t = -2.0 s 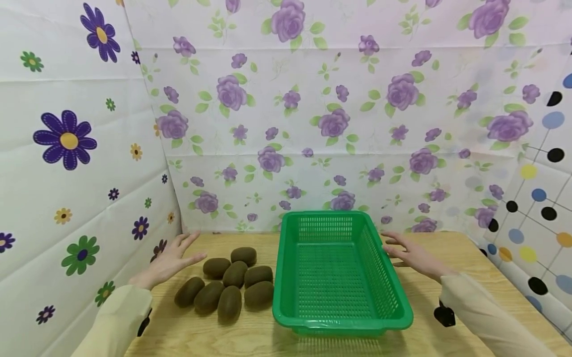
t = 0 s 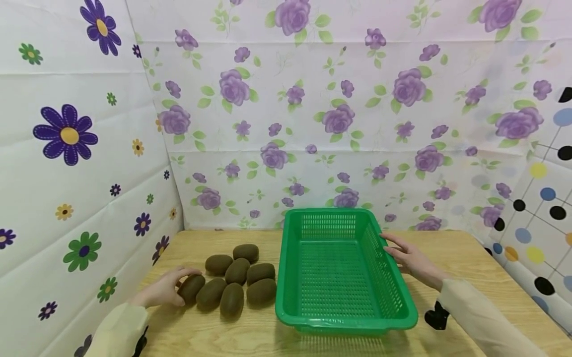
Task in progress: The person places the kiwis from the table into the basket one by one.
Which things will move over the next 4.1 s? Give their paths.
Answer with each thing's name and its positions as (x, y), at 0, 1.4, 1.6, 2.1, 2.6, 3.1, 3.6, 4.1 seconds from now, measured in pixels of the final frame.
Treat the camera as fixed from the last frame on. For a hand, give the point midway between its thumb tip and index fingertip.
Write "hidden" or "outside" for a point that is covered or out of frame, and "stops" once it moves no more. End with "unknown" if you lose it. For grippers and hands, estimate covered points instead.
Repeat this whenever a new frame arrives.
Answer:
brown kiwi: (190, 289) (222, 246) (232, 240) (260, 233) (282, 225) (309, 226) (318, 234) (312, 245)
left hand: (190, 284) (221, 242) (230, 237) (257, 228) (278, 222) (306, 223) (315, 230) (309, 242)

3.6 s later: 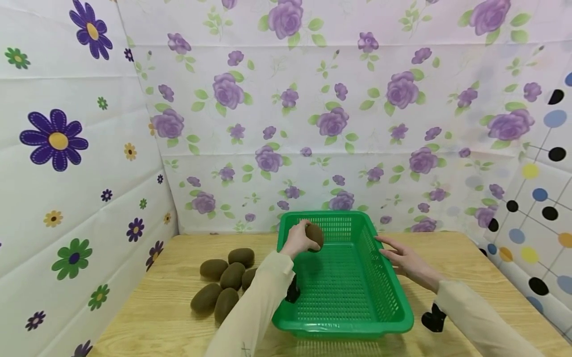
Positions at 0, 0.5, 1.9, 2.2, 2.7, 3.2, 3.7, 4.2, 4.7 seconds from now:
brown kiwi: (314, 237) (308, 248) (316, 263) stops
left hand: (310, 233) (305, 245) (313, 243) (318, 232) (301, 224) (252, 228) (217, 243) (206, 256) (210, 262)

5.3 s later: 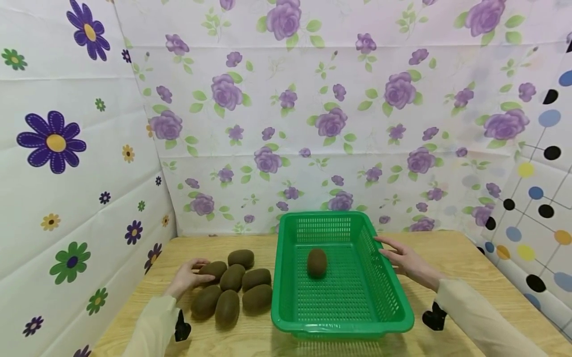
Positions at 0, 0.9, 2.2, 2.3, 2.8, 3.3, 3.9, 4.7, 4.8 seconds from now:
brown kiwi: (213, 272) (204, 259) (271, 225) (281, 224) (326, 236) (351, 260) (353, 291) (360, 303) (360, 302)
left hand: (210, 267) (200, 255) (265, 221) (274, 221) (317, 232) (343, 257) (345, 284) (350, 293) (350, 293)

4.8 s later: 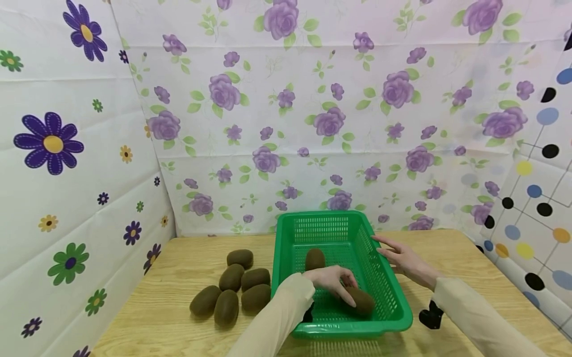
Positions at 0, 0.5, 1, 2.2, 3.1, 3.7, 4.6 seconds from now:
left hand: (349, 292) (349, 286) (344, 268) (282, 242) (228, 255) (205, 275) (204, 291)

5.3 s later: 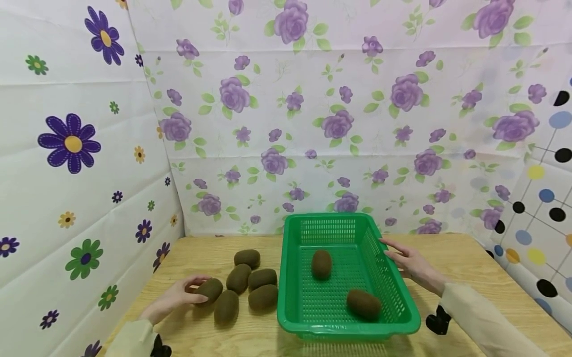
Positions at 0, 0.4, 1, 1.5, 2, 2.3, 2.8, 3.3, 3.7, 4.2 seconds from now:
brown kiwi: (208, 292) (206, 290) (204, 289) (202, 286) (207, 272) (215, 262) (237, 250) (267, 240) (296, 242) (332, 246)
left hand: (206, 284) (204, 283) (202, 281) (200, 277) (205, 264) (214, 255) (234, 243) (263, 234) (291, 236) (328, 240)

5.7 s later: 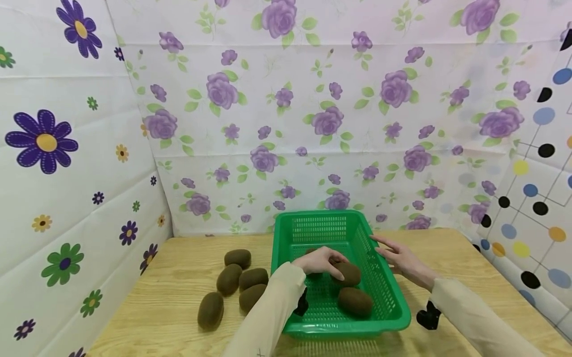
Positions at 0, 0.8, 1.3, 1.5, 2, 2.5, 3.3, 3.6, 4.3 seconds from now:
left hand: (340, 267) (340, 267) (338, 272) (338, 267) (339, 250) (321, 237) (274, 239) (252, 244) (214, 268)

